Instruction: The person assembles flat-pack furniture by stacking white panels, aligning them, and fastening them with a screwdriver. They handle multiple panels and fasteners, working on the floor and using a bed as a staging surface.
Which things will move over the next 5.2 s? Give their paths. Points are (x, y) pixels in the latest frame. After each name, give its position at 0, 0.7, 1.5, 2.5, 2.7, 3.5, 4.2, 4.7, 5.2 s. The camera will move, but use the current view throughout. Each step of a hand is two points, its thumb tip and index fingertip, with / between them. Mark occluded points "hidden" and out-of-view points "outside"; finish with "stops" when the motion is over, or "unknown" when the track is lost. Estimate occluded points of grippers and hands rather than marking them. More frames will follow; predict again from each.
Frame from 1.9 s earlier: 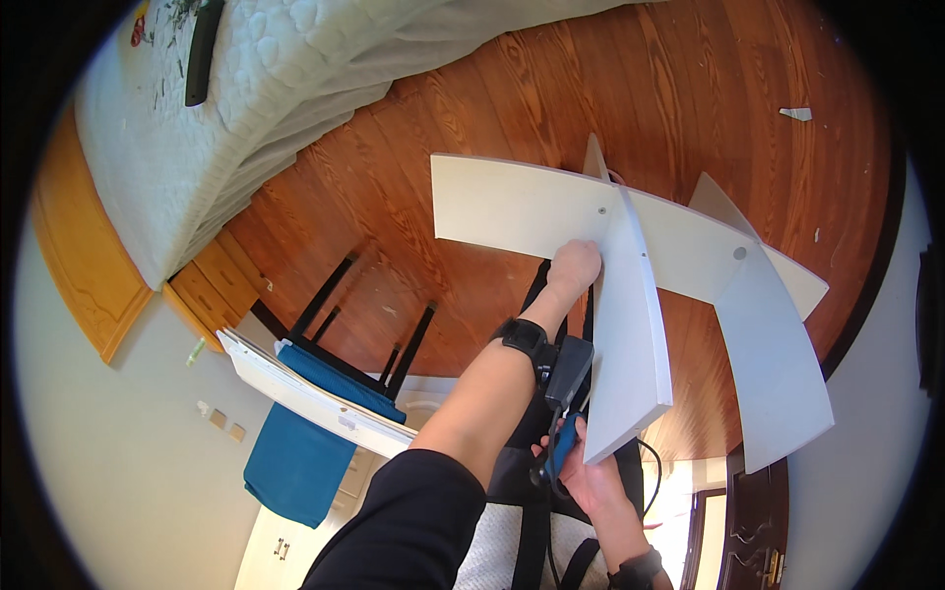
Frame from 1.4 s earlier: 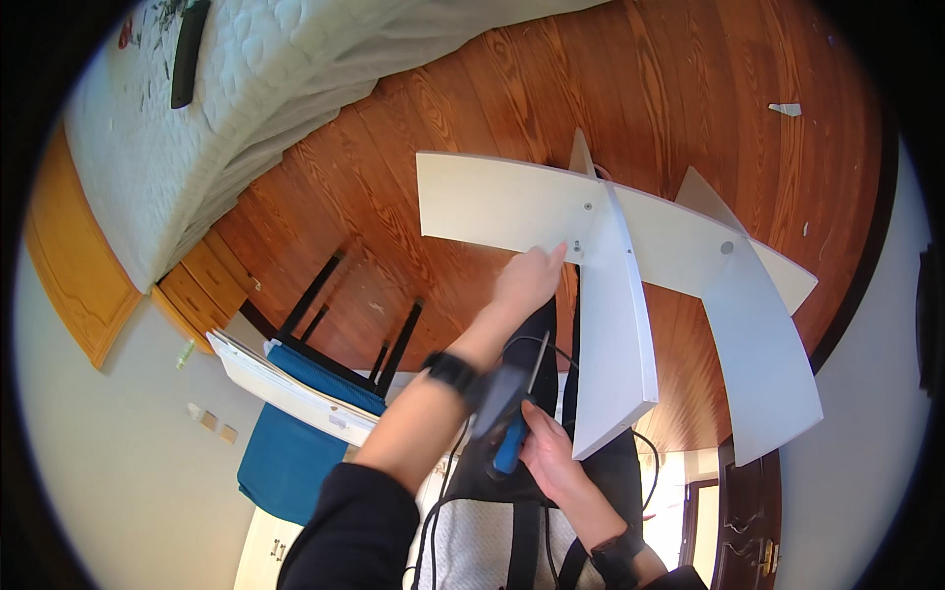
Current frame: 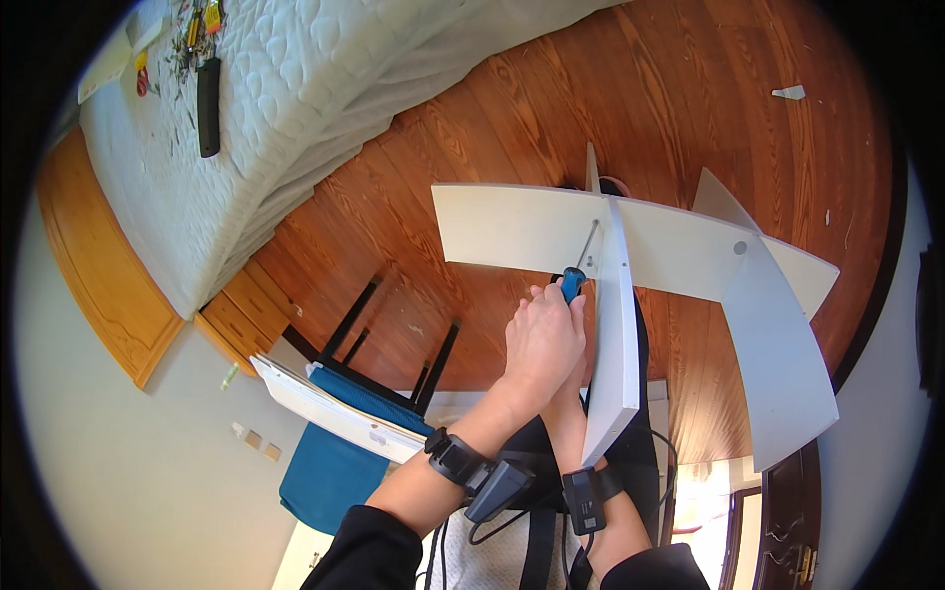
blue-handled screwdriver: (576, 273) (578, 257) (593, 253) (568, 241) (574, 244) (599, 255) (507, 229) (515, 202) (506, 203)
short white shelf panel: (614, 332) (614, 332) (623, 328) (618, 327) (622, 331) (627, 327) (614, 333) (681, 325) (709, 295)
left hand: (580, 300)/(558, 308) (559, 294)/(552, 289) (581, 249)/(587, 256) (558, 275)/(557, 243) (599, 270)/(586, 265) (589, 249)/(597, 264) (523, 266)/(505, 268) (519, 225)/(496, 220) (511, 227)/(488, 220)
right hand: (572, 310)/(551, 291) (586, 398)/(547, 389) (616, 392)/(591, 386) (618, 383)/(588, 376) (619, 382)/(590, 377) (624, 382)/(597, 372) (642, 353)/(676, 324) (762, 347)/(765, 359) (809, 319)/(808, 317)

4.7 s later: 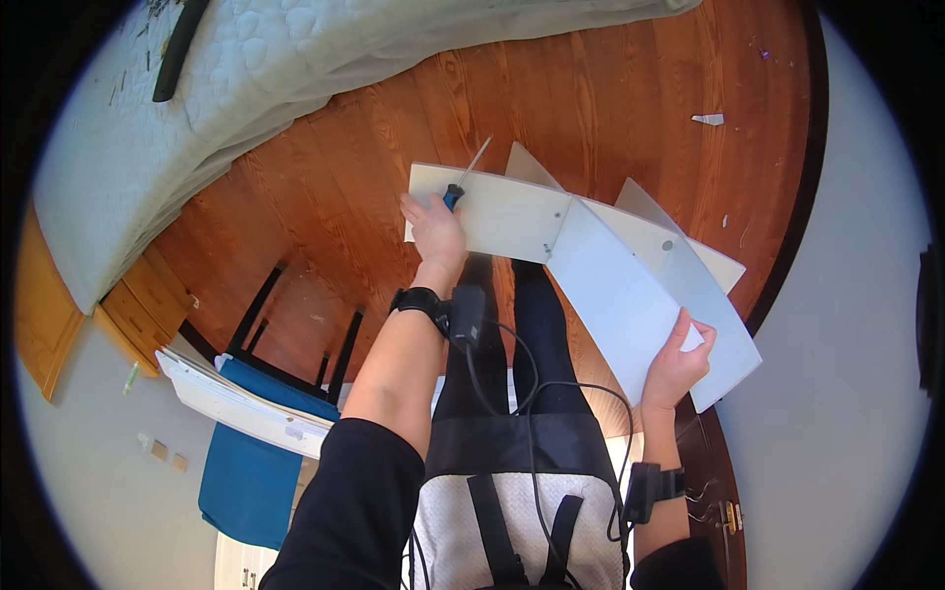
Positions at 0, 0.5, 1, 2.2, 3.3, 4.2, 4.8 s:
blue-handled screwdriver: (456, 189) (448, 187) (431, 182) (399, 181) (416, 165) (434, 447) (414, 509)
short white shelf panel: (620, 298) (631, 277) (598, 296) (621, 287) (543, 311) (484, 410) (296, 451)
left hand: (458, 211)/(435, 204) (450, 212)/(427, 204) (436, 207)/(413, 201) (419, 194)/(406, 201) (435, 182)/(406, 173) (476, 416)/(489, 399) (431, 479)/(439, 478)
right hand: (686, 313)/(687, 324) (717, 297)/(716, 296) (651, 339)/(658, 318) (687, 330)/(682, 321) (535, 372)/(558, 347) (604, 430)/(611, 399) (340, 445)/(338, 437)

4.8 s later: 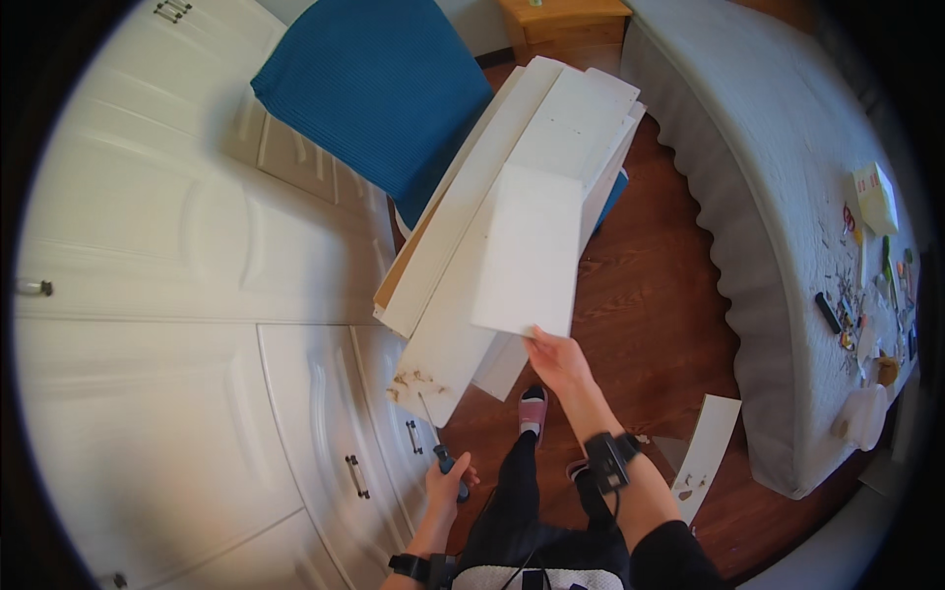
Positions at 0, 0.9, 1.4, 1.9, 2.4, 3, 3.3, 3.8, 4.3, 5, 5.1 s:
blue-handled screwdriver: (442, 451) (466, 380) (701, 473) (825, 409) stops
short white shelf panel: (532, 251) (504, 171) (504, 171) hidden hidden hidden hidden hidden hidden hidden hidden
short white shelf panel: (675, 581) (675, 581) (675, 581) (675, 581) (674, 578) (662, 585) (645, 589) (615, 589) (608, 580) (709, 551) (709, 540)
left hand: (466, 455)/(466, 463) (474, 409)/(469, 417) (655, 466)/(652, 461) (782, 430)/(771, 412) (671, 505)/(677, 488) (695, 380)/(669, 380) (649, 373)/(640, 371) (635, 367)/(630, 360) (643, 370)/(641, 363) (645, 387)/(638, 382) (643, 383)/(634, 381)
right hand: (536, 329)/(533, 321) (530, 349)/(521, 344) (639, 581)/(634, 569) outside outside outside outside outside outside (702, 555)/(722, 555) (703, 537)/(728, 535)

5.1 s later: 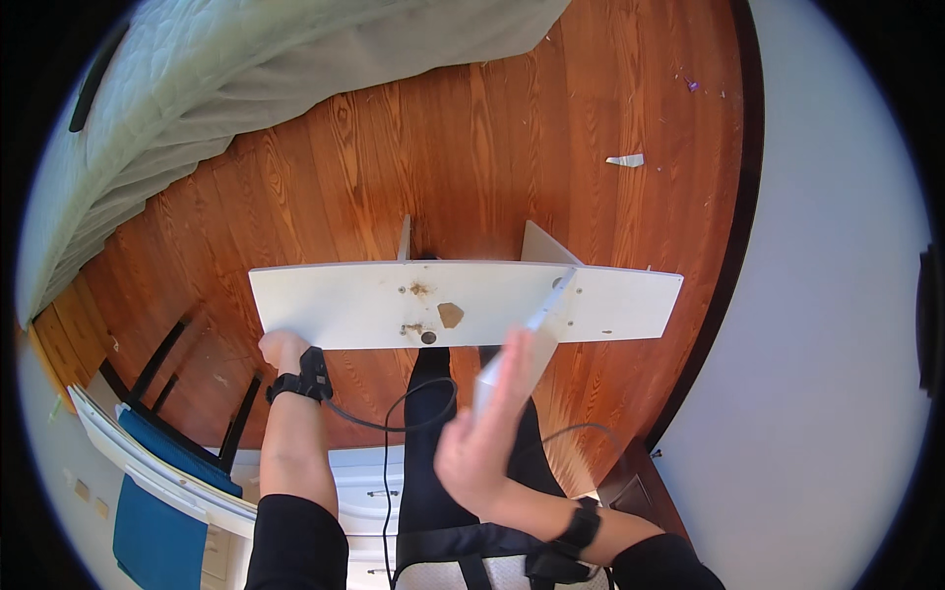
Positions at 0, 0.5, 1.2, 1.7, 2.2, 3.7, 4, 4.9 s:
short white shelf panel: (524, 347) (483, 314) (613, 392) (627, 323) (619, 327) (176, 480) (176, 480) hidden
left hand: (278, 334)/(282, 335) (269, 343)/(282, 335) (267, 319)/(276, 323) (255, 317)/(263, 318) (249, 312)/(264, 304) (191, 511)/(191, 504) (178, 501)/(175, 499) (410, 310)/(405, 325)
right hand: (469, 412)/(511, 343) (381, 312)/(388, 262) (656, 435)/(692, 399) (704, 321)/(703, 320) (687, 340)/(682, 334) (357, 496)/(362, 481) (391, 480)/(389, 467) (491, 293)/(505, 241)

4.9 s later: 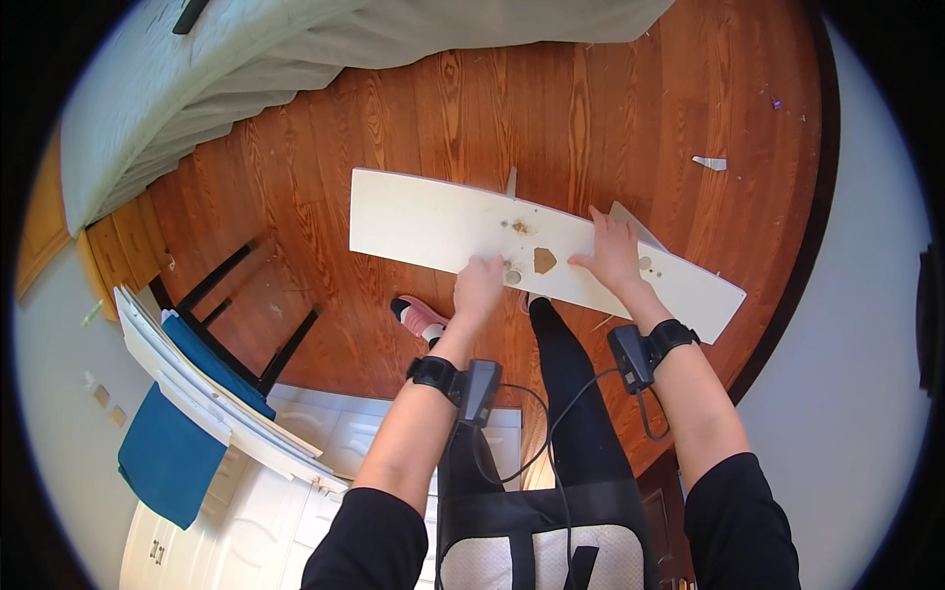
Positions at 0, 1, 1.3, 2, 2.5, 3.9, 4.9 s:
blue-handled screwdriver: hidden hidden hidden hidden hidden (418, 56) (480, 271)
left hand: (496, 257)/(486, 272) (490, 264)/(487, 278) (492, 263)/(494, 280) (495, 265)/(488, 286) (495, 262)/(491, 287) (413, 110)/(393, 123) (466, 290)/(443, 284)
right hand: (575, 255)/(596, 209) (568, 266)/(586, 222) (569, 266)/(586, 222) (568, 267)/(586, 223) (568, 266)/(586, 224) (558, 267)/(573, 269) (552, 252)/(582, 268)

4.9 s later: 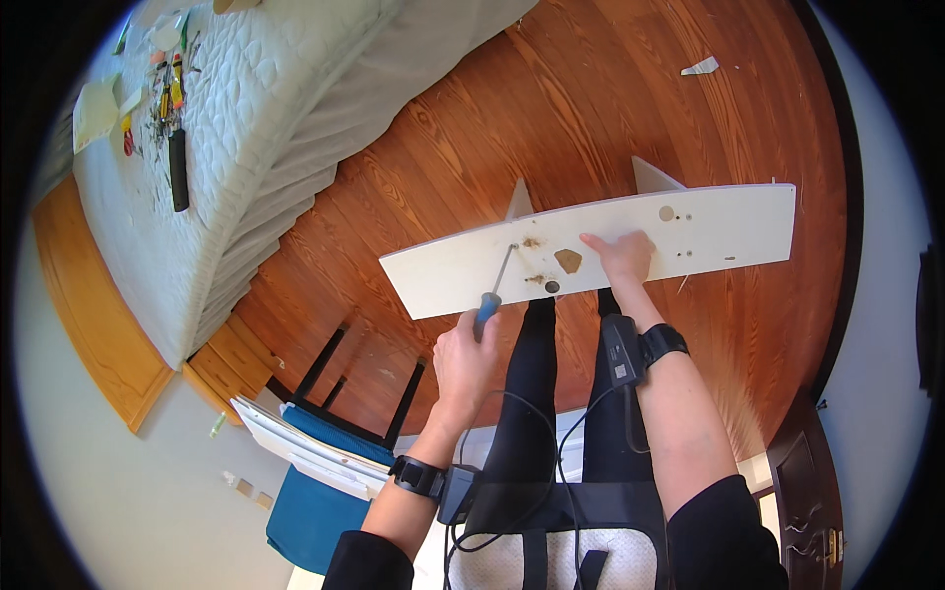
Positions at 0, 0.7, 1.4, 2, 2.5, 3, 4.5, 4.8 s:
blue-handled screwdriver: (492, 299) (514, 275) (507, 280) (503, 292) (502, 283) (502, 283) (500, 262) (506, 257)
left hand: (497, 316)/(481, 316) (523, 300)/(518, 303) (491, 278)/(515, 290) (480, 296)/(496, 303) (506, 295)/(486, 303) (513, 303)/(494, 301) (500, 275)/(489, 268) (500, 267)/(502, 275)
right hand: (583, 240)/(622, 242) (578, 240)/(621, 242) (577, 241)/(622, 244) (575, 241)/(619, 245) (498, 262)/(477, 275) (498, 265)/(476, 276) (510, 249)/(482, 255) (517, 253)/(485, 250)

